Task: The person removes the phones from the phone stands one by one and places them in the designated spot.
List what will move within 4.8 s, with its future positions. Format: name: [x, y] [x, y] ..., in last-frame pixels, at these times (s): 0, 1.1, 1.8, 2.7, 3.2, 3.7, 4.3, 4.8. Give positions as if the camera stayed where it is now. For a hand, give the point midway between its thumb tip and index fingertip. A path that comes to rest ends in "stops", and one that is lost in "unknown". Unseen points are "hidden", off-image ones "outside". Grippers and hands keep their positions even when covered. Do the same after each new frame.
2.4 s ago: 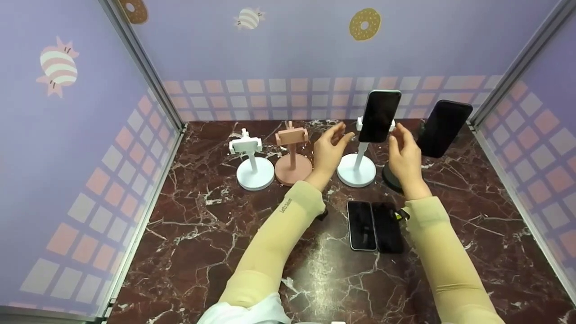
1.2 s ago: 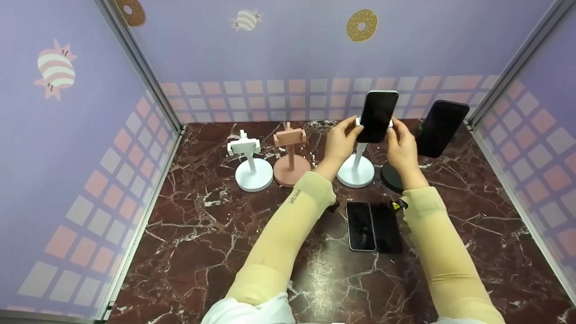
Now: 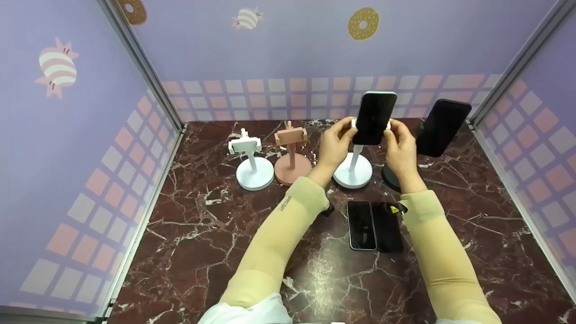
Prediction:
tall white phone stand: [356, 154] [335, 176] [324, 188] stops
phone with pale green edges: [373, 118] [347, 139] [334, 152] [334, 158] stops
left hand: [353, 120] [326, 142] [313, 156] [312, 161] stops
right hand: [382, 122] [358, 142] [344, 156] [344, 161] [344, 161] [344, 159] [349, 143] [341, 134]

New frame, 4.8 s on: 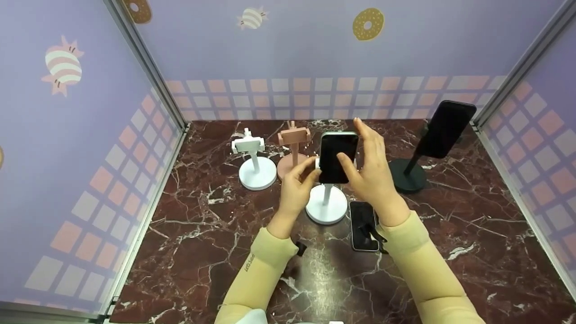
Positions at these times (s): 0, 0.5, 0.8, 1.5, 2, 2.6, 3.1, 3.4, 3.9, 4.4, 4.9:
right hand: [345, 134] [326, 133] [318, 135] [313, 139] [317, 137] [320, 137] stops

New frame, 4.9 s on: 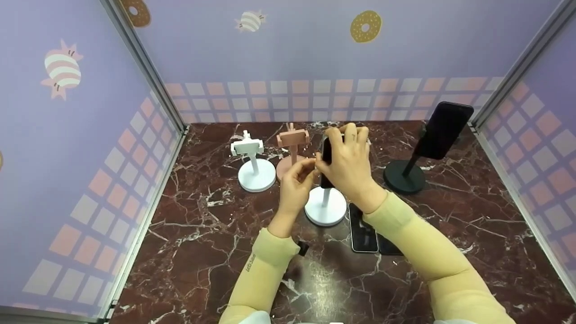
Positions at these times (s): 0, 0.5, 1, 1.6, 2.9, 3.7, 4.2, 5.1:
phone with pale green edges: [338, 161] [339, 161] [339, 162] [339, 162] [340, 164] [337, 164] [336, 167] [334, 172]
right hand: [321, 140] [322, 140] [322, 142] [323, 142] [325, 143] [320, 145] [319, 148] [315, 154]

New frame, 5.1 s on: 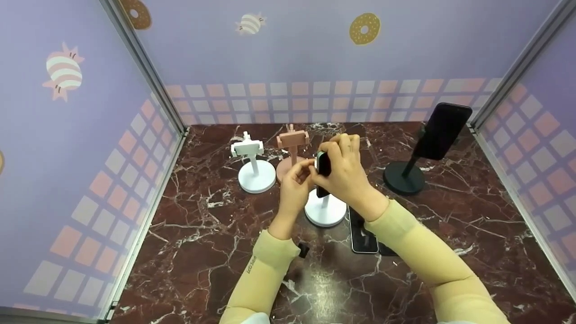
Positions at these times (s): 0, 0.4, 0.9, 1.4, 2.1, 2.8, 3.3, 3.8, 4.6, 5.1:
phone with pale green edges: [334, 173] [335, 175] [338, 176] [341, 178] [351, 180] [360, 183] [366, 184] [371, 187] [384, 193] [396, 197]
left hand: [313, 163] [312, 164] [312, 163] [315, 162] [314, 163] [315, 166] [318, 170] [320, 171] [327, 176] [328, 178]
right hand: [315, 155] [317, 157] [320, 157] [325, 159] [334, 161] [345, 162] [353, 163] [358, 166] [372, 172] [384, 176]

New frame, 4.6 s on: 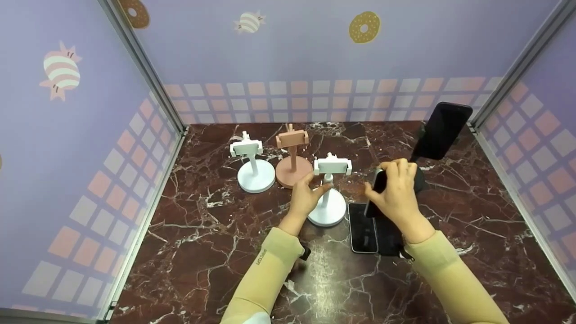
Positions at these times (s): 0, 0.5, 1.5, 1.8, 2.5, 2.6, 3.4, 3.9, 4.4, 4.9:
tall white phone stand: [327, 189] [327, 190] [327, 189] [327, 188] [330, 178] [331, 175] [334, 162] [333, 157] stops
phone with pale green edges: [383, 193] [395, 197] [410, 209] [413, 214] [417, 222] [417, 223] [416, 226] stops
left hand: [326, 176] [328, 178] [328, 177] [328, 176] [330, 164] [330, 161] [335, 146] stops
right hand: [372, 172] [384, 176] [396, 188] [397, 192] [400, 200] [400, 200] [398, 203] stops

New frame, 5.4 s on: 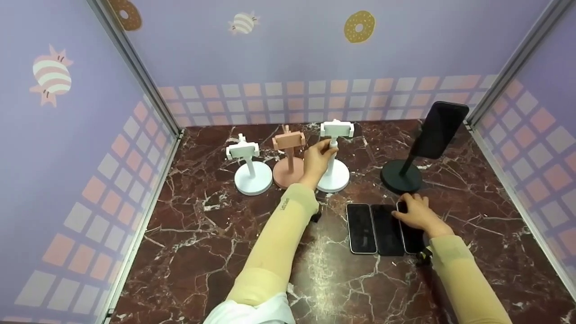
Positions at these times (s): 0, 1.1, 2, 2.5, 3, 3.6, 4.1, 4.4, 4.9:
left hand: [333, 140] [332, 141] [332, 141] [332, 141] [332, 141] [329, 147] [347, 155] [365, 147] [387, 133]
right hand: [392, 203] [393, 204] [393, 204] [393, 204] [393, 204] [394, 204] [403, 194] [419, 175] [440, 144]

